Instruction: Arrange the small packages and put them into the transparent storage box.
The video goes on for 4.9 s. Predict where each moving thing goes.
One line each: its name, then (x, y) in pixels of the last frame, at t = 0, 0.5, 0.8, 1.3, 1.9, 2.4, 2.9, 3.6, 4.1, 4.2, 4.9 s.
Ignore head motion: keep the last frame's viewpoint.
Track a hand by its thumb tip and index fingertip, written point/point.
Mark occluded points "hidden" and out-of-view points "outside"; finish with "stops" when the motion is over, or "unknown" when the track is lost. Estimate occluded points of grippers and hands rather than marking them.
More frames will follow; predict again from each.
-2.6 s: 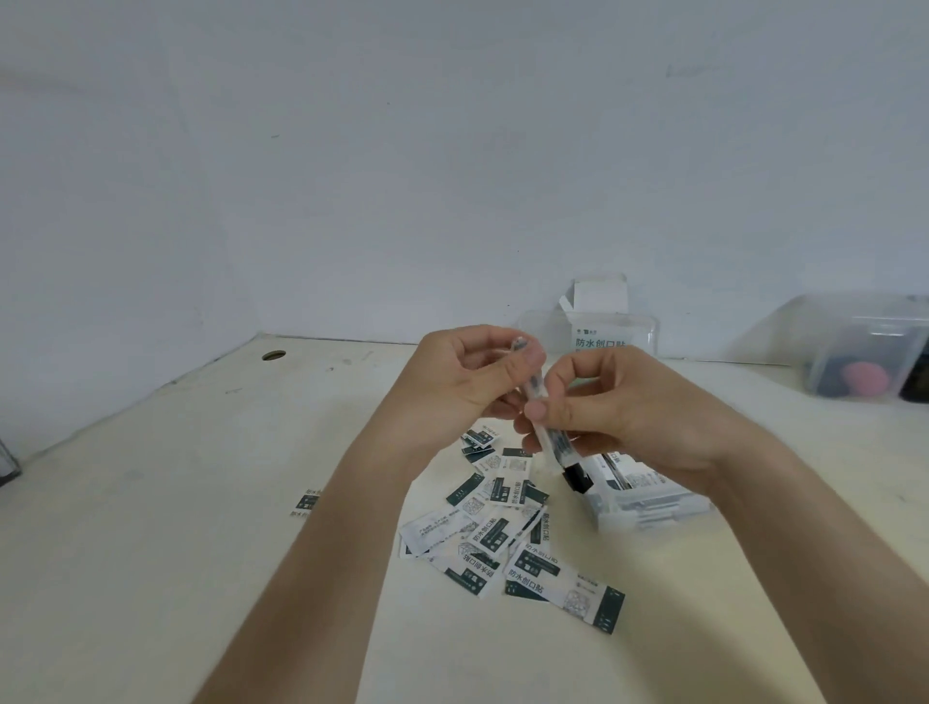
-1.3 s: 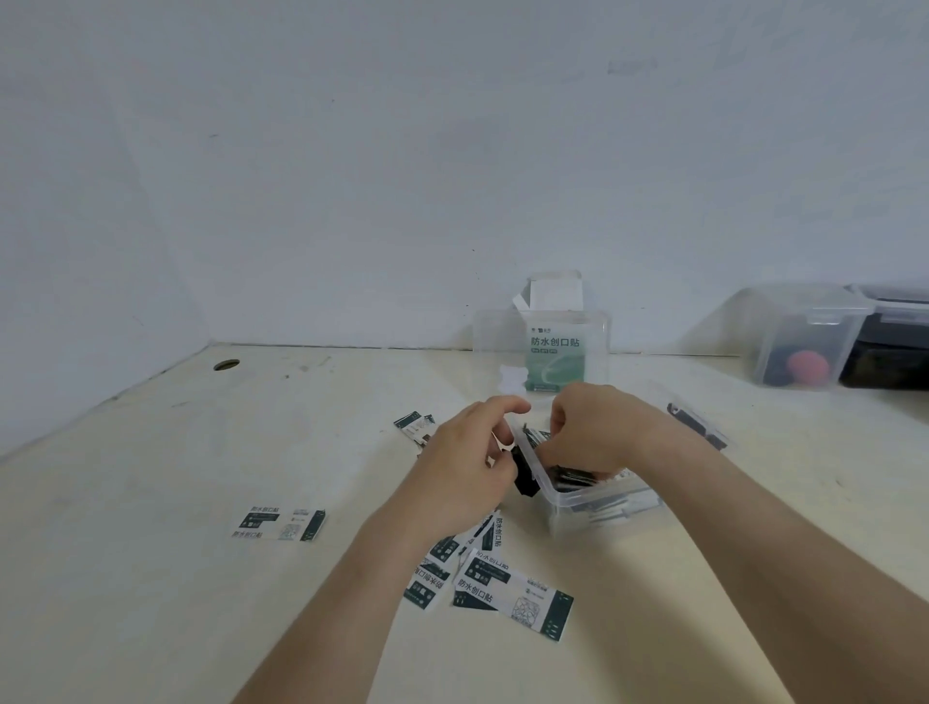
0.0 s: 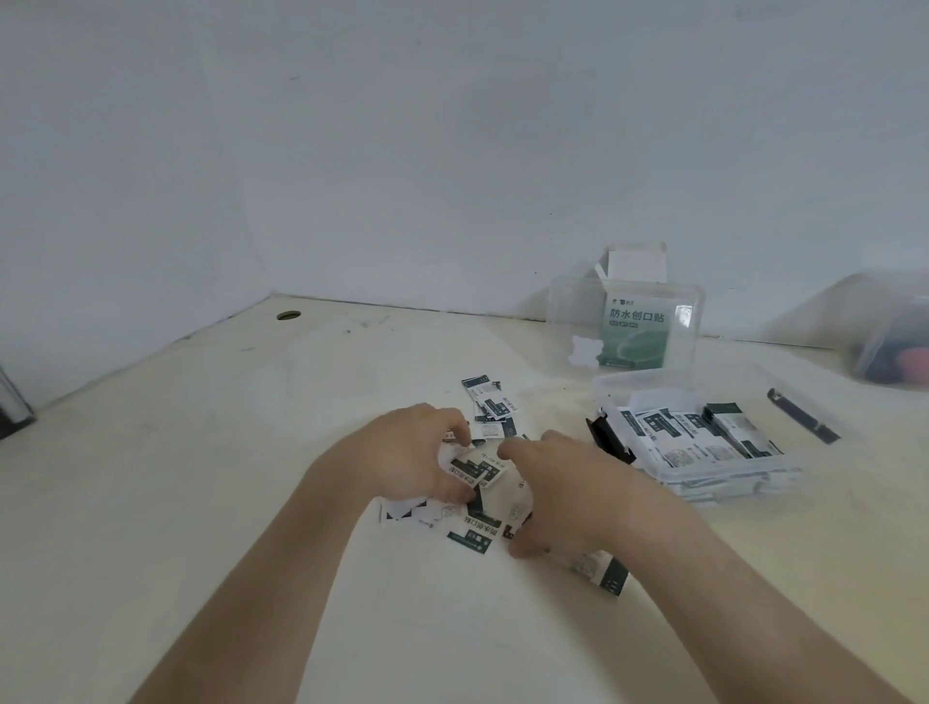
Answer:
large bunch of bandage packets: (486, 496) (468, 489) (474, 487) (449, 475) (496, 466) (482, 454) (483, 426) (500, 415) (531, 421) (544, 423) (513, 452)
left hand: (476, 494)/(473, 441) (473, 465)/(453, 405) (466, 475)/(469, 424) (450, 437)/(447, 434) (515, 464)/(509, 432) (471, 436)/(467, 397) (456, 371)/(446, 354) (494, 373)/(497, 370) (524, 428)/(542, 422) (495, 438)/(505, 414) (424, 520)/(431, 459)
right hand: (507, 546)/(502, 459) (524, 538)/(505, 473) (523, 536)/(506, 480) (490, 442)/(494, 451) (529, 441)/(512, 391) (524, 418)/(511, 401) (478, 435)/(468, 423) (506, 376)/(469, 392) (514, 379)/(485, 409) (529, 382)/(504, 402) (508, 490)/(523, 478)

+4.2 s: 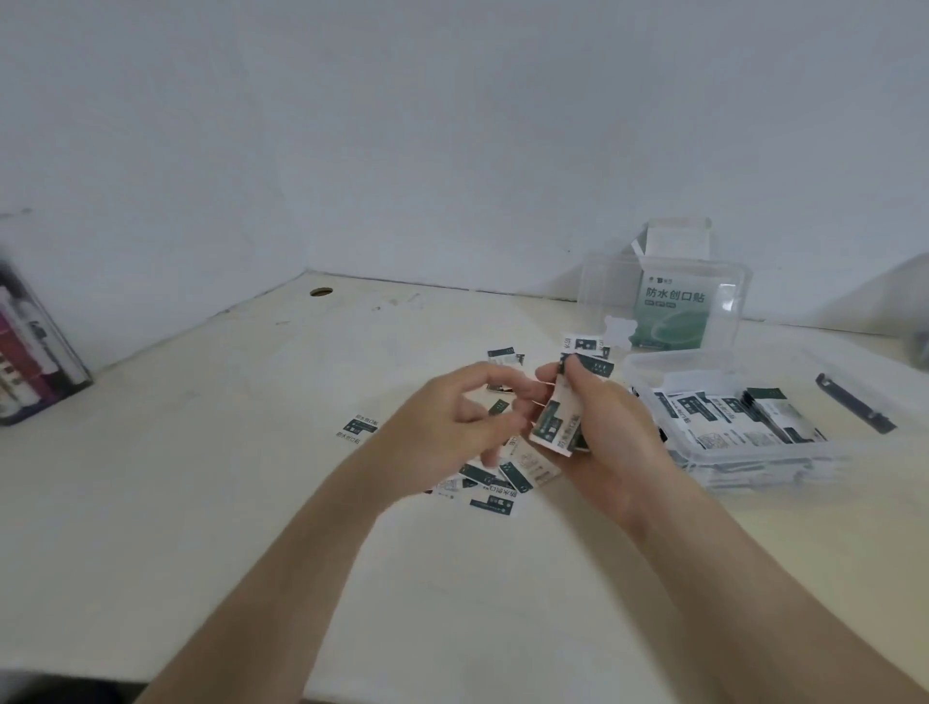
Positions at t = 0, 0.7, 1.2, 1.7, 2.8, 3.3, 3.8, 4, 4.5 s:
large bunch of bandage packets: (572, 399) (538, 429) (547, 384) (534, 385) (572, 366) (587, 361) (533, 420) (555, 402) (565, 405)
left hand: (520, 412)/(532, 389) (448, 491)/(456, 434) (461, 371)/(462, 358) (477, 368)/(494, 344) (518, 473)/(524, 432) (477, 408)/(473, 416) (508, 405)/(499, 413) (507, 423)/(492, 386) (495, 390)/(500, 378)
right hand: (557, 359)/(531, 377) (533, 466)/(548, 456) (527, 386)/(533, 427) (511, 402)/(503, 400) (565, 368)/(552, 370) (583, 367)/(572, 368) (524, 388)/(500, 412) (532, 394)/(520, 404) (547, 377)/(519, 403)

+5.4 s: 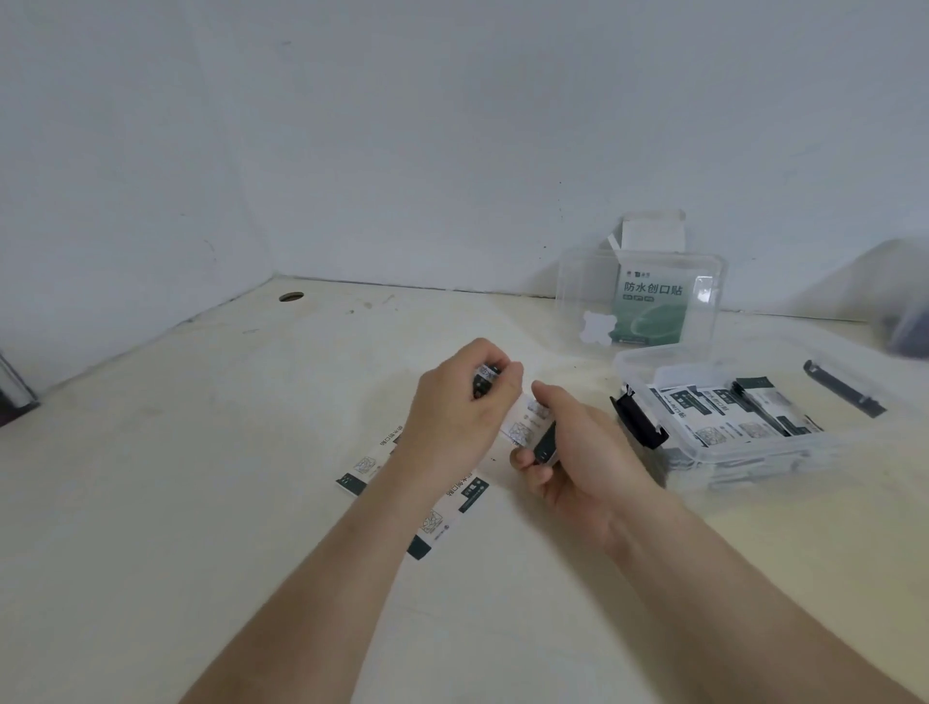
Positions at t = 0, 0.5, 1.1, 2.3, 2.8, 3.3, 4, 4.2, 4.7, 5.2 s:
large bunch of bandage packets: (520, 414) (525, 416) (488, 444) (531, 411) (519, 408) (521, 388) (635, 400) (636, 401) (704, 338) (686, 318)
left hand: (518, 364)/(514, 382) (512, 358)/(501, 392) (484, 381)/(475, 410) (476, 464)/(472, 459) (491, 367)/(490, 370) (507, 281)/(520, 329) (611, 288)/(580, 340) (610, 274)/(607, 327) (772, 447)/(684, 238) (719, 418)/(665, 236)
right hand: (527, 389)/(516, 415) (537, 393)/(540, 410) (472, 423)/(477, 447) (537, 409)/(523, 411) (520, 379)/(487, 401) (511, 369)/(491, 384) (606, 402)/(633, 398) (617, 404)/(629, 395) (733, 332)/(631, 336) (734, 321)/(627, 331)

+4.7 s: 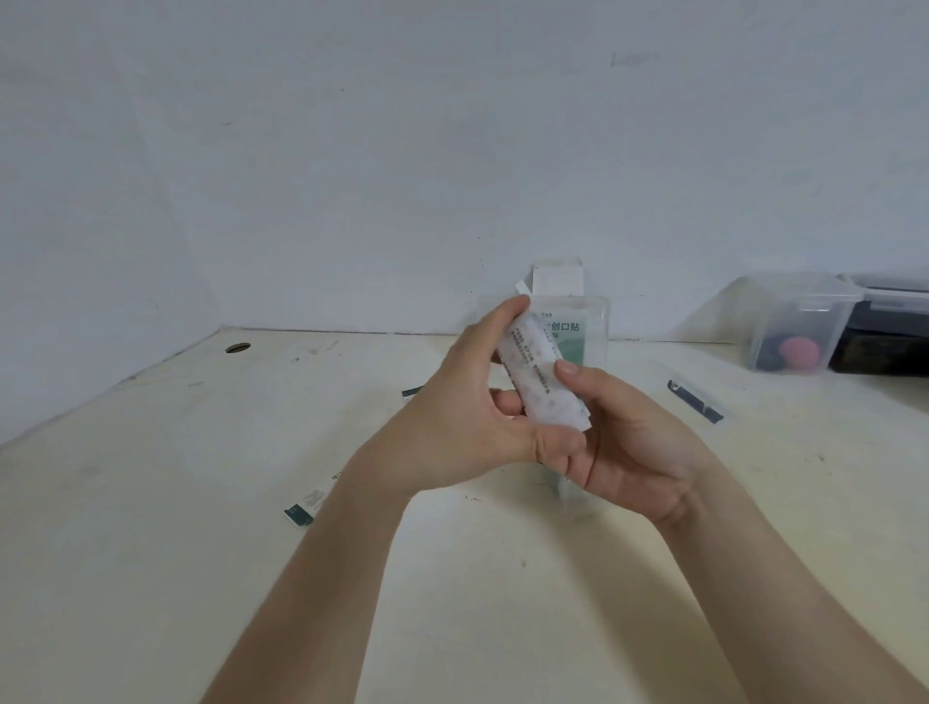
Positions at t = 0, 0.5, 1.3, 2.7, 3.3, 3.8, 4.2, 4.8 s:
large bunch of bandage packets: (541, 372) (530, 358) (504, 387) (575, 375) (583, 379) (626, 377) (624, 395) (592, 429)
left hand: (588, 450)/(533, 296) (556, 431)/(517, 295) (503, 384)/(487, 339) (551, 324)/(574, 312) (560, 360)/(574, 315) (586, 351)/(602, 339) (561, 364)/(575, 335) (543, 388)/(557, 377)
right hand: (547, 368)/(494, 373) (545, 360)/(497, 368) (515, 404)/(491, 370) (571, 385)/(548, 380) (575, 376)/(558, 388) (620, 370)/(631, 378) (602, 397)/(614, 388) (574, 424)/(588, 408)

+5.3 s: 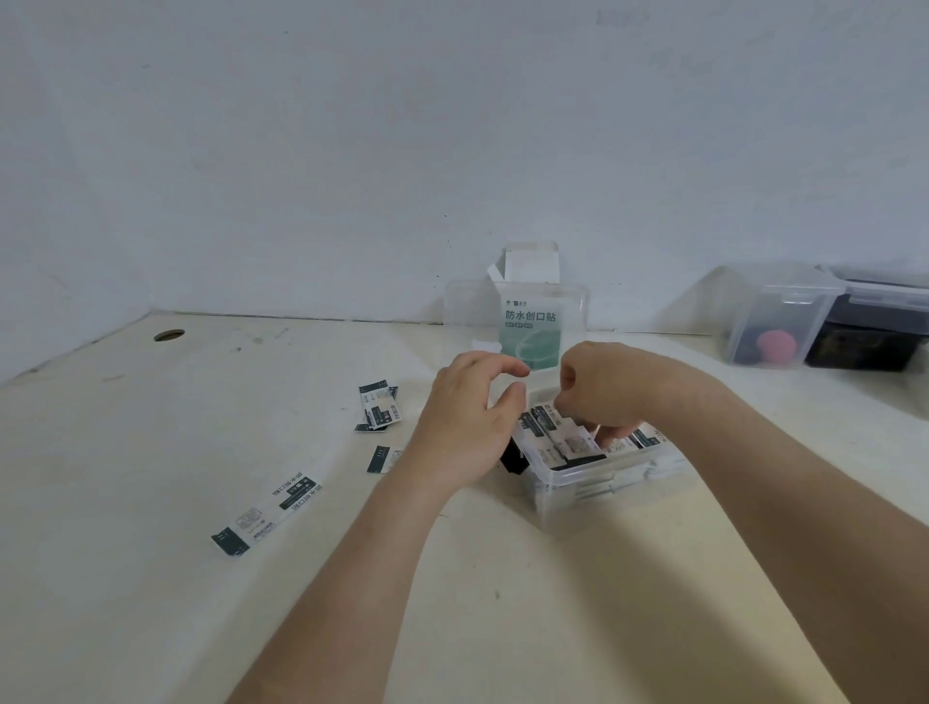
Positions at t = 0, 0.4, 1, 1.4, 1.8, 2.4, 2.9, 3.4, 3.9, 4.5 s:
large bunch of bandage packets: (560, 437) (545, 437) (508, 439) stops
small bunch of bandage packets: (377, 405) (377, 405) (379, 405) (362, 417) (411, 405) (439, 407) (434, 409) (435, 403) (371, 433) (383, 442)
green and white bandage packet: (267, 515) (267, 515) (267, 515) (267, 515) (267, 515) (267, 515) (267, 515) (267, 515) (267, 515) (286, 476)
left hand: (517, 381)/(534, 366) (373, 434)/(408, 428) (390, 425)/(373, 387) (377, 430)/(367, 429) (421, 390)/(431, 409) (381, 466)/(413, 444) (415, 492)/(427, 440) (393, 456)/(403, 431) (282, 500)/(335, 429) (317, 497)/(327, 462)
right hand: (561, 393)/(560, 396) (418, 368)/(401, 371) (416, 481)/(416, 458) (429, 446)/(425, 451) (412, 392)/(381, 405) (447, 433)/(427, 422) (443, 436)/(416, 428) (441, 432)/(417, 414) (377, 427)/(362, 441) (382, 440)/(365, 446)

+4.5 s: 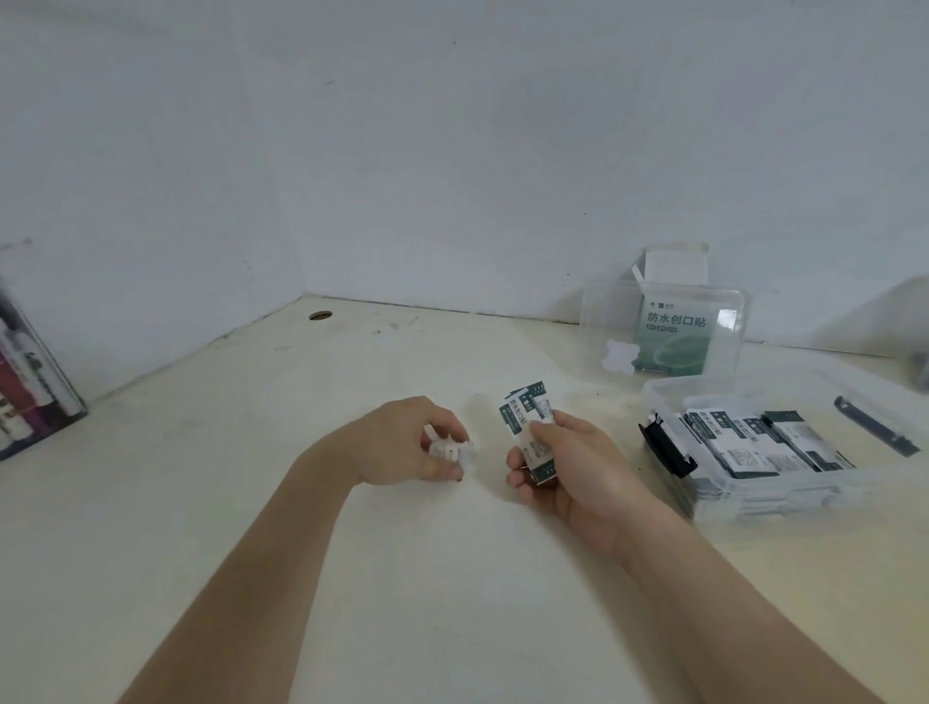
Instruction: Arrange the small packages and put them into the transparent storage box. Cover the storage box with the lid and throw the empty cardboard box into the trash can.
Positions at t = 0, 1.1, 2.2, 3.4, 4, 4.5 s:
transparent storage box with black latches: (775, 450) (775, 450) (679, 467) (653, 464) stops
transparent lid with white sticker: (663, 331) (663, 331) (663, 331) (663, 331) (663, 331) (664, 293)
small bunch of bandage packets: (531, 430) (490, 406) (710, 440) (677, 441) stops
left hand: (463, 473)/(471, 442) (470, 380)/(496, 348) (648, 504)/(611, 483) (572, 392)/(594, 367) (573, 321)/(581, 322) (560, 308)/(565, 298)
right hand: (528, 428)/(514, 431) (490, 409)/(483, 425) (702, 424)/(732, 418) (740, 354)/(726, 345) (779, 350)/(771, 332) (785, 284)/(754, 286)

